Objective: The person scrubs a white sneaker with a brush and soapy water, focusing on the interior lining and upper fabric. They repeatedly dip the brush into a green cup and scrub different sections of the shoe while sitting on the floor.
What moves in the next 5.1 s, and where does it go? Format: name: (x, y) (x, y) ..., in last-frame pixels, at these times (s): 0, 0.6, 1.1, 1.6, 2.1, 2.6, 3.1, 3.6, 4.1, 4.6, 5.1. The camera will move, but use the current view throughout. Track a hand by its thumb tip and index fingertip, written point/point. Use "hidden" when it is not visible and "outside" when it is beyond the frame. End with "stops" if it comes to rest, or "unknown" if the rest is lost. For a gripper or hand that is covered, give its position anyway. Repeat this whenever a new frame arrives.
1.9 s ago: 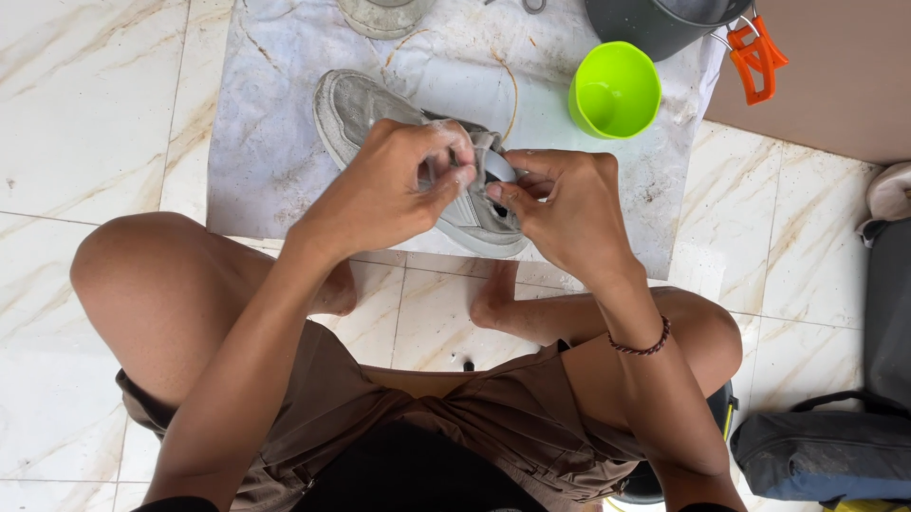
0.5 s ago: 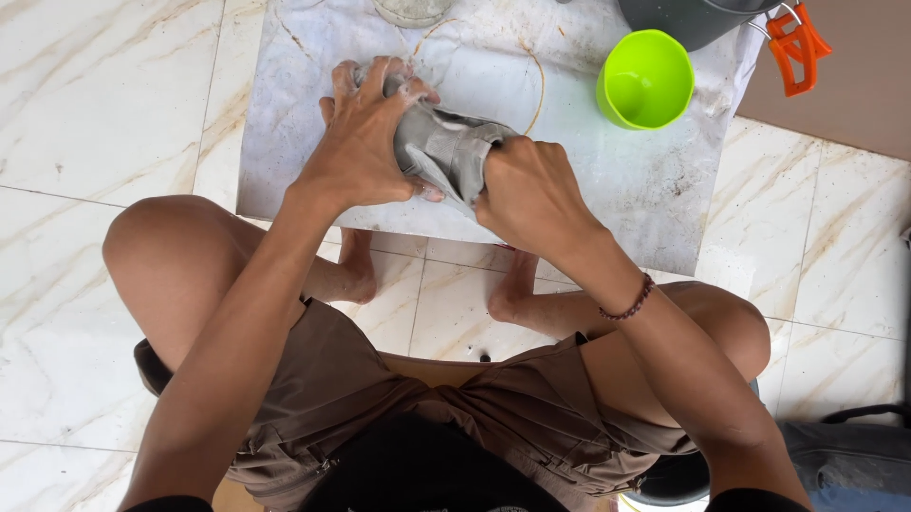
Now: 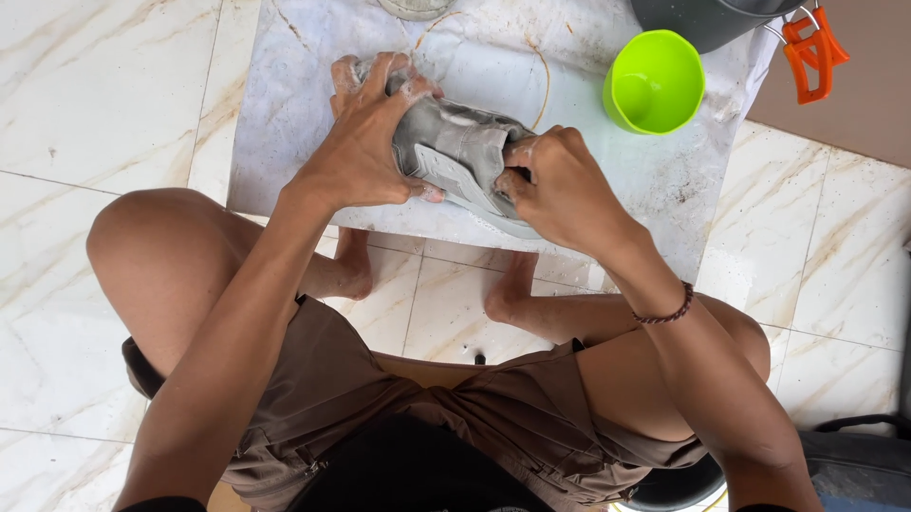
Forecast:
white-grey sneaker: (448, 154) (455, 148) (459, 149) (463, 150) (463, 148) (466, 151) (468, 152) (466, 148) (468, 149) (474, 150) (480, 155)
left hand: (443, 207)/(441, 93) (445, 198)/(433, 106) (451, 201)/(433, 106) (448, 204)/(434, 107) (447, 205)/(434, 108) (449, 206)/(443, 116) (448, 208)/(435, 121) (449, 203)/(434, 117) (453, 208)/(437, 118) stops
right hand: (506, 178)/(541, 190) (533, 169)/(523, 187) (539, 165)/(527, 173) (548, 166)/(540, 186) (545, 182)/(532, 185) (548, 175)/(546, 171) (553, 177)/(554, 172) (550, 165)/(541, 173) (546, 160)/(540, 182) (568, 158)/(558, 175) (579, 150)/(556, 162)

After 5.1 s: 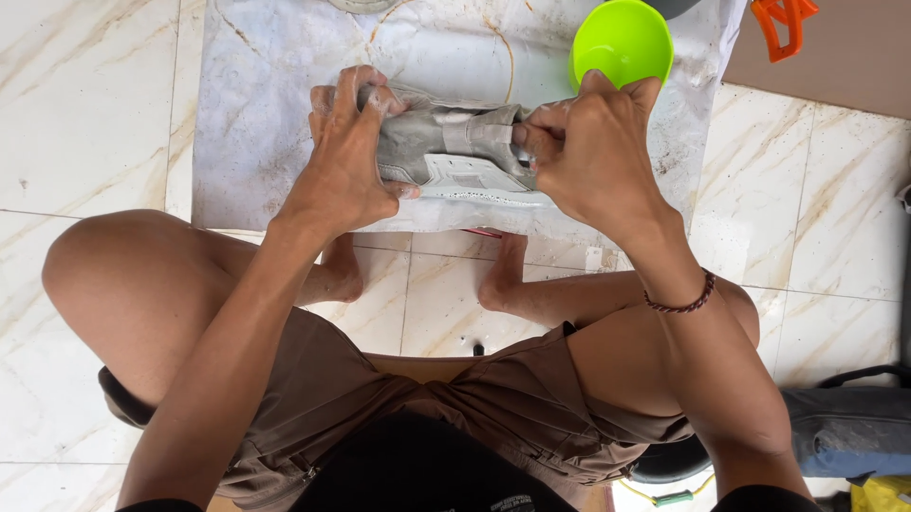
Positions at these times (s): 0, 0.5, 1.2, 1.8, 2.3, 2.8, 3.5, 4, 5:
white-grey sneaker: (444, 146) (455, 145) (462, 154) (448, 173) (444, 142) (443, 118) (434, 116) stops
grey scrub brush: hidden (559, 115) (627, 64) (505, 92) (514, 95) stops
left hand: (416, 200)/(399, 118) (408, 201)/(398, 117) (420, 208)/(456, 215) (457, 182)/(436, 197) (407, 149)/(461, 146) (392, 120)/(437, 124) (393, 131)/(434, 130) (405, 136)/(439, 149) (408, 130)/(437, 121)
right hand: (543, 133)/(522, 147) (621, 72)/(610, 113) (672, 55)/(642, 88) (522, 117)/(526, 96) (662, 65)/(702, 63) (640, 80)/(708, 45) (466, 163)/(458, 185) (456, 157)/(474, 184) (459, 143)/(452, 171)

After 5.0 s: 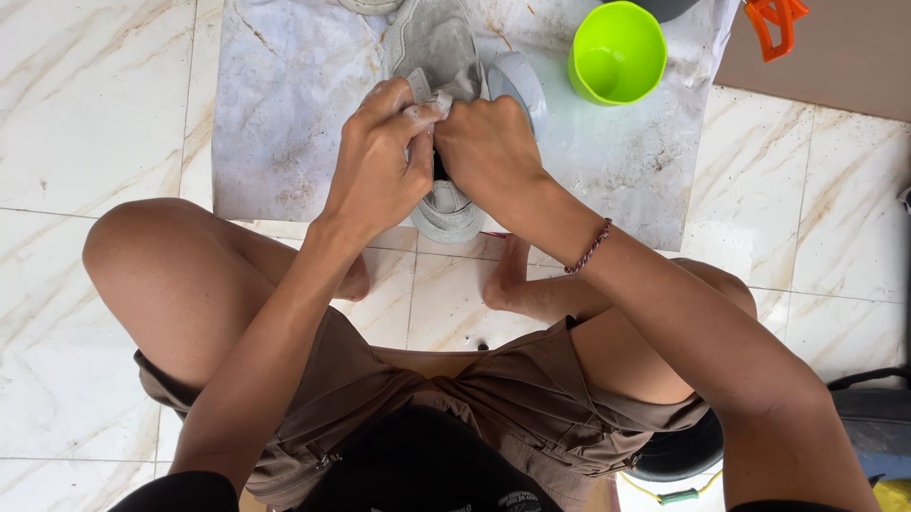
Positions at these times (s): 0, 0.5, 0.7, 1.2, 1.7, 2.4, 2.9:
left hand: (417, 121)/(444, 112) (403, 120)/(436, 118) (413, 113)/(443, 112) (398, 126)/(435, 123) (401, 127)/(436, 128) (404, 122)/(439, 129) (420, 125)/(470, 102)
right hand: (465, 137)/(459, 164) (470, 145)/(461, 164) (484, 147)/(461, 163) (477, 149)/(476, 180) (482, 156)/(472, 168) (481, 161)/(454, 171) (483, 171)/(463, 140)

